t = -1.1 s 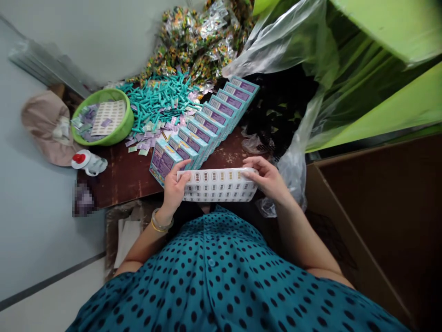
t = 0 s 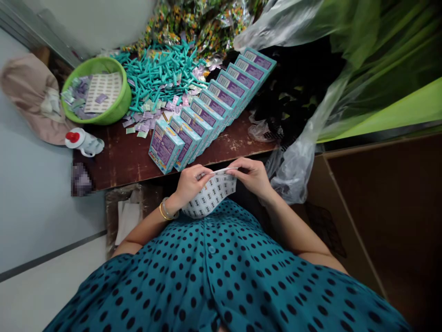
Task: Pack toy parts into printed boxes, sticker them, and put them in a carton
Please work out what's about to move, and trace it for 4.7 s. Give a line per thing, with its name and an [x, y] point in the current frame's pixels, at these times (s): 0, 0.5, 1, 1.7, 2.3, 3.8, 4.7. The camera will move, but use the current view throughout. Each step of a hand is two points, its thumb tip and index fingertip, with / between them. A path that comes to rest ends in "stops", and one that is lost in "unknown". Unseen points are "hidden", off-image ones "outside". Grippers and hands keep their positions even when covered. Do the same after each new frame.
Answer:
white sticker sheet: [209, 194] [205, 193] [206, 195] [186, 197] [171, 196] [211, 177] [220, 190]
left hand: [214, 174]/[214, 176] [209, 174]/[207, 179] [207, 172]/[204, 177] [191, 178]/[190, 182] [171, 178]/[172, 182] [210, 164]/[210, 167] [220, 168]/[223, 169]
right hand: [226, 170]/[227, 171] [241, 153]/[234, 162] [225, 171]/[224, 173] [204, 142]/[205, 116] [205, 111]/[203, 86] [225, 159]/[223, 161] [234, 162]/[228, 158]

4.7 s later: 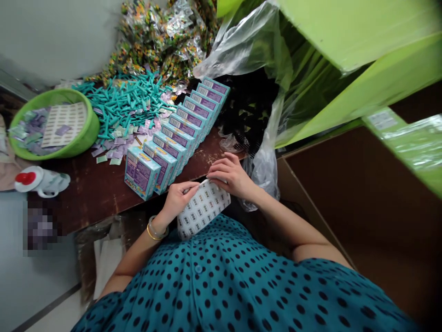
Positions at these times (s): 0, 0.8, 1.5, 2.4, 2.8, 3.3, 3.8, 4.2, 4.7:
white sticker sheet: [203, 208] [206, 210] [206, 205] [201, 207] [188, 210] [189, 209] [196, 210] [194, 206] [205, 190]
left hand: [200, 187]/[203, 187] [205, 186]/[207, 187] [205, 182]/[207, 183] [194, 181]/[193, 185] [181, 185]/[182, 189] [182, 184]/[184, 188] [190, 184]/[192, 188] [192, 181]/[192, 179] [197, 186]/[197, 188]
right hand: [211, 179]/[206, 176] [213, 181]/[209, 169] [212, 177]/[210, 166] [205, 153]/[201, 142] [191, 111]/[188, 90] [199, 101]/[200, 101] [195, 103]/[194, 104] [199, 180]/[198, 178] [211, 183]/[211, 184]

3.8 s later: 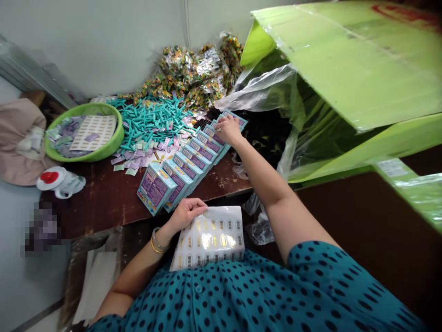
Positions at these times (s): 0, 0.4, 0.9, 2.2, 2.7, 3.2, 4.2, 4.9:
white sticker sheet: [209, 237] [208, 231] [216, 215] [216, 224] [220, 226] [223, 226] [204, 230] [211, 213]
left hand: [207, 208]/[206, 211] [208, 205]/[208, 203] [211, 211]/[211, 212] [214, 204]/[215, 205] [221, 207]/[220, 210] [221, 204]/[216, 208] [186, 216]/[186, 225] [206, 203]/[207, 204]
right hand: [216, 131]/[215, 131] [217, 205]/[215, 203] [227, 210]/[226, 211] [236, 213]/[225, 213] [226, 206]/[225, 191] [229, 209]/[223, 202] [234, 115]/[233, 116] [217, 206]/[218, 207]

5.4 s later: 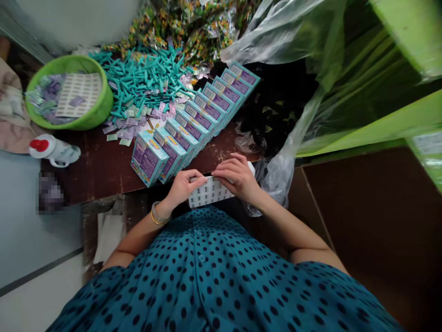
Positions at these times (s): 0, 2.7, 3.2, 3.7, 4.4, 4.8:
white sticker sheet: [215, 189] [77, 97] stops
row of teal printed boxes: [196, 123] [191, 127] [200, 119] [201, 113] [195, 123] [193, 126]
right hand: [216, 180]/[211, 177] [241, 87]/[231, 94] [267, 74]/[244, 91] [153, 162]/[146, 139] [225, 92]/[224, 81] [247, 56]/[239, 67]

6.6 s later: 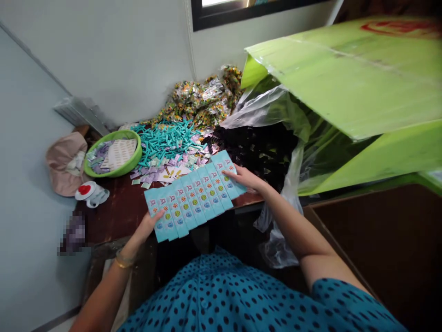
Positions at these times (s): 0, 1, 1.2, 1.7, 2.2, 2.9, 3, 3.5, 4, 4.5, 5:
white sticker sheet: [122, 153] [122, 153] [122, 153] [122, 153] [117, 153] [157, 251] [177, 245] [196, 228] [186, 228] [198, 231] [196, 229]
row of teal printed boxes: [195, 196] [192, 172] [202, 169] [205, 167] stops
left hand: [164, 206]/[165, 202] [171, 210]/[152, 193] [177, 209]/[157, 194] [166, 221]/[149, 206] [116, 163]/[108, 166] [142, 250]/[146, 247] [152, 228]/[152, 219] [182, 220]/[184, 214] [174, 220]/[176, 216] [183, 219]/[183, 221] [184, 218]/[184, 221]
right hand: [225, 169]/[222, 165] [230, 166]/[233, 158] [242, 161]/[248, 154] [232, 173]/[236, 162] [228, 191]/[227, 184] [171, 246]/[166, 238] [182, 230]/[181, 228] [196, 222]/[196, 219] [189, 221]/[193, 223] [195, 217]/[195, 218] [196, 227]/[192, 228]

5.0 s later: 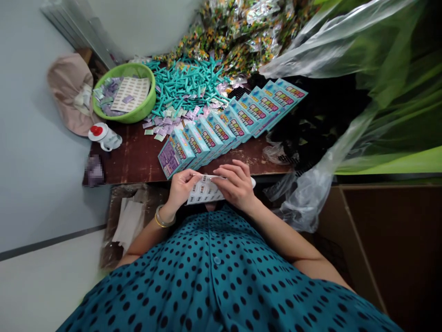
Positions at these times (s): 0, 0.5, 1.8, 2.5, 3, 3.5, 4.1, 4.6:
white sticker sheet: [214, 188] [214, 185] [189, 183] [191, 180] [205, 181] [211, 182] [211, 186] [209, 187]
left hand: [202, 175]/[201, 179] [201, 176]/[205, 177] [171, 164]/[173, 171] [172, 167]/[176, 170] [195, 171]/[196, 171] [200, 169]/[200, 175] stops
right hand: [215, 186]/[210, 186] [210, 183]/[203, 174] [181, 142]/[177, 124] [185, 154]/[185, 145] [199, 170]/[198, 172] [203, 173]/[202, 172] [205, 172]/[203, 175] [205, 173]/[202, 170]

